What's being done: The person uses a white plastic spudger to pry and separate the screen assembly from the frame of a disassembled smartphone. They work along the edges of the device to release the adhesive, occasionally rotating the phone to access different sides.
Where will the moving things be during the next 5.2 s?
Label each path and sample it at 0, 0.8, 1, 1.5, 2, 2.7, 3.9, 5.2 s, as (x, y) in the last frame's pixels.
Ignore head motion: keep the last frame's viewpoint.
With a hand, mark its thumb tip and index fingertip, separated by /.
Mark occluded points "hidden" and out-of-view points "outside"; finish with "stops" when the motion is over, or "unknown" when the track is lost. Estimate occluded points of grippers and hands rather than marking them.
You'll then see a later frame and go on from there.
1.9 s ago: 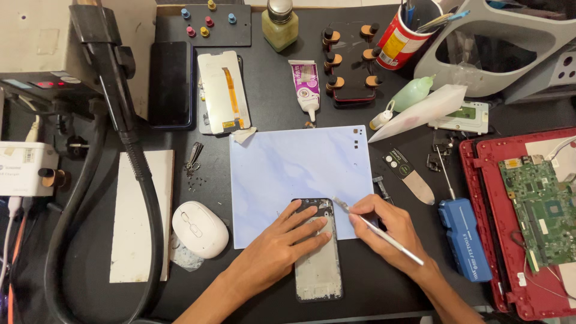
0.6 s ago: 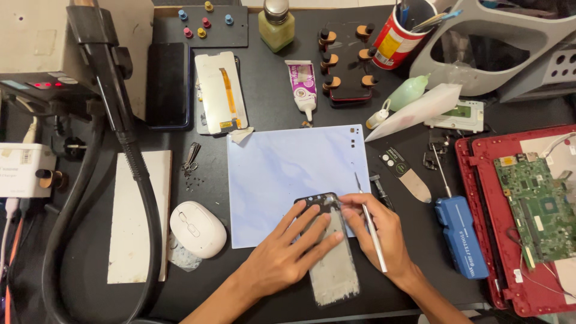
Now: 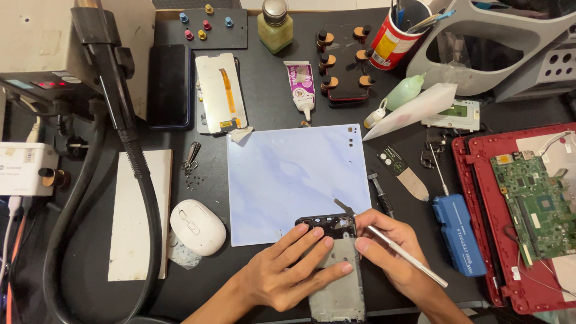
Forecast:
disassembled smartphone frame: (331, 268) (329, 265) (324, 260) (321, 266) (313, 270) (315, 273) (317, 275) (293, 271)
white-silver blade pry tool: (392, 244) (391, 239) (388, 239) (391, 236) (373, 242) (363, 246) (365, 242) (405, 201)
left hand: (329, 265)/(348, 264) (301, 227)/(296, 186) (282, 216)/(330, 220) (285, 217)/(331, 214) (308, 244)/(325, 207) (330, 270)/(332, 208) (332, 264)/(335, 215) (283, 218)/(339, 216)
right hand: (360, 243)/(354, 236) (354, 236)/(348, 227) (349, 233)/(345, 226) (348, 234)/(346, 212) (340, 227)/(341, 217) (336, 232)/(344, 228) (336, 228)/(347, 227) (383, 176)/(396, 188)

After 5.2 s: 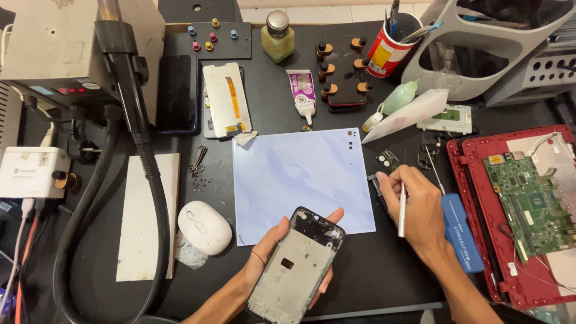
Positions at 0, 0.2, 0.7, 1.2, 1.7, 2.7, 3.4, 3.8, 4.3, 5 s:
disassembled smartphone frame: (296, 266) (293, 264) (306, 246) (306, 256) (306, 256) (306, 257) (293, 251) stops
white-silver blade pry tool: (402, 198) (404, 205) (367, 248) (356, 253) (367, 255) (345, 255) (352, 245) (359, 251) (344, 251) (361, 245)
left hand: (285, 214)/(339, 214) (282, 211)/(337, 209) (285, 207)/(328, 233) (285, 219)/(329, 243) (282, 220)/(327, 250) (286, 224)/(326, 251) (276, 211)/(317, 255) stops
right hand: (381, 175)/(393, 186) (389, 179)/(386, 176) (344, 230)/(348, 223) (334, 238)/(339, 231) (348, 240)/(354, 227) (327, 240)/(335, 236) (333, 236)/(337, 229) (333, 236)/(339, 230) (323, 232)/(330, 230) (338, 228)/(342, 224)

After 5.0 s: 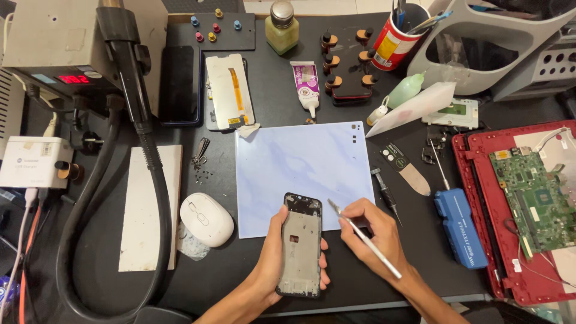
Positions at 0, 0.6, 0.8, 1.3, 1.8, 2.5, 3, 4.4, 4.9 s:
disassembled smartphone frame: (301, 245) (305, 250) (301, 245) (290, 241) (295, 244) (293, 242) (305, 247) (312, 253) (315, 263)
white-silver blade pry tool: (364, 239) (349, 250) (349, 247) (359, 231) (359, 241) (362, 230) (364, 219) (362, 226) (408, 189)
left hand: (281, 205)/(323, 247) (287, 214)/(324, 248) (283, 207)/(321, 249) (277, 200)/(315, 238) (280, 205)/(317, 249) (281, 201)/(316, 245) (292, 210)/(325, 254) (293, 216)/(336, 259) (295, 220)/(343, 276)
right hand: (341, 222)/(346, 218) (330, 233)/(334, 224) (331, 230)/(333, 222) (340, 226)/(334, 218) (336, 230)/(338, 222) (339, 223)/(335, 217) (331, 215)/(334, 200) (342, 210)/(346, 207) (389, 169)/(402, 178)

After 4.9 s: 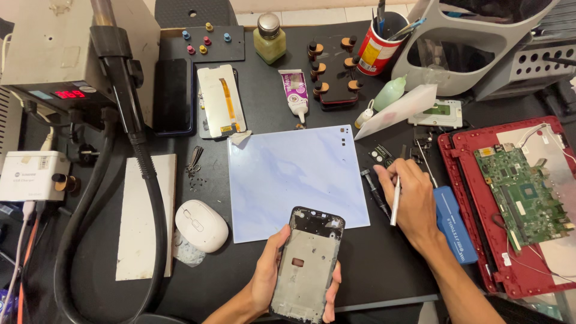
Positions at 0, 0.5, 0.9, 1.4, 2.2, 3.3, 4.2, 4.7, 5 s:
disassembled smartphone frame: (308, 265) (307, 264) (305, 262) (315, 256) (321, 249) stops
white-silver blade pry tool: (398, 189) (381, 215) (383, 240) (363, 243) (361, 237) (348, 245) stops
left hand: (287, 223)/(336, 277) (287, 223)/(335, 276) (284, 221)/(334, 273) (287, 228)/(333, 246) (311, 254)/(328, 229) (314, 253)/(321, 227) stops
right hand: (379, 170)/(391, 179) (363, 195)/(361, 189) (368, 215)/(355, 204) (333, 229)/(332, 236) (344, 220)/(343, 202) (329, 231)/(332, 223) (331, 233)/(334, 227) (329, 231)/(332, 225) (327, 229)/(331, 220)

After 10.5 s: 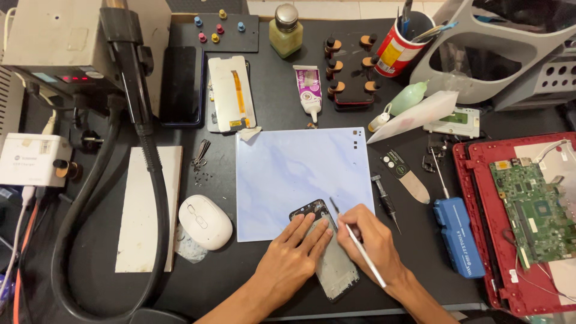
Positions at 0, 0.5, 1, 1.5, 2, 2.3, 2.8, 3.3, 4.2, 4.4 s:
disassembled smartphone frame: (325, 250) (324, 251) (325, 251) (324, 250) (325, 250) (325, 251) (326, 251) (331, 251) (331, 262) (332, 268)
white-silver blade pry tool: (358, 243) (358, 250) (355, 251) (349, 252) (353, 253) (353, 253) (355, 251) (372, 223) (377, 229) (383, 233)
left hand: (311, 254)/(327, 228) (312, 254)/(328, 229) (310, 256)/(328, 228) (310, 253)/(324, 230) (312, 254)/(325, 229) (311, 253)/(325, 230) (310, 255)/(327, 228) (316, 255)/(337, 232) (315, 267)/(344, 248) (317, 273)/(346, 255)
right hand: (339, 226)/(343, 220) (335, 231)/(339, 225) (332, 231)/(339, 224) (331, 237)/(335, 227) (333, 235)/(338, 227) (332, 234)/(336, 226) (332, 229)/(337, 223) (344, 215)/(342, 200) (358, 224)/(364, 219) (364, 234)/(368, 224)

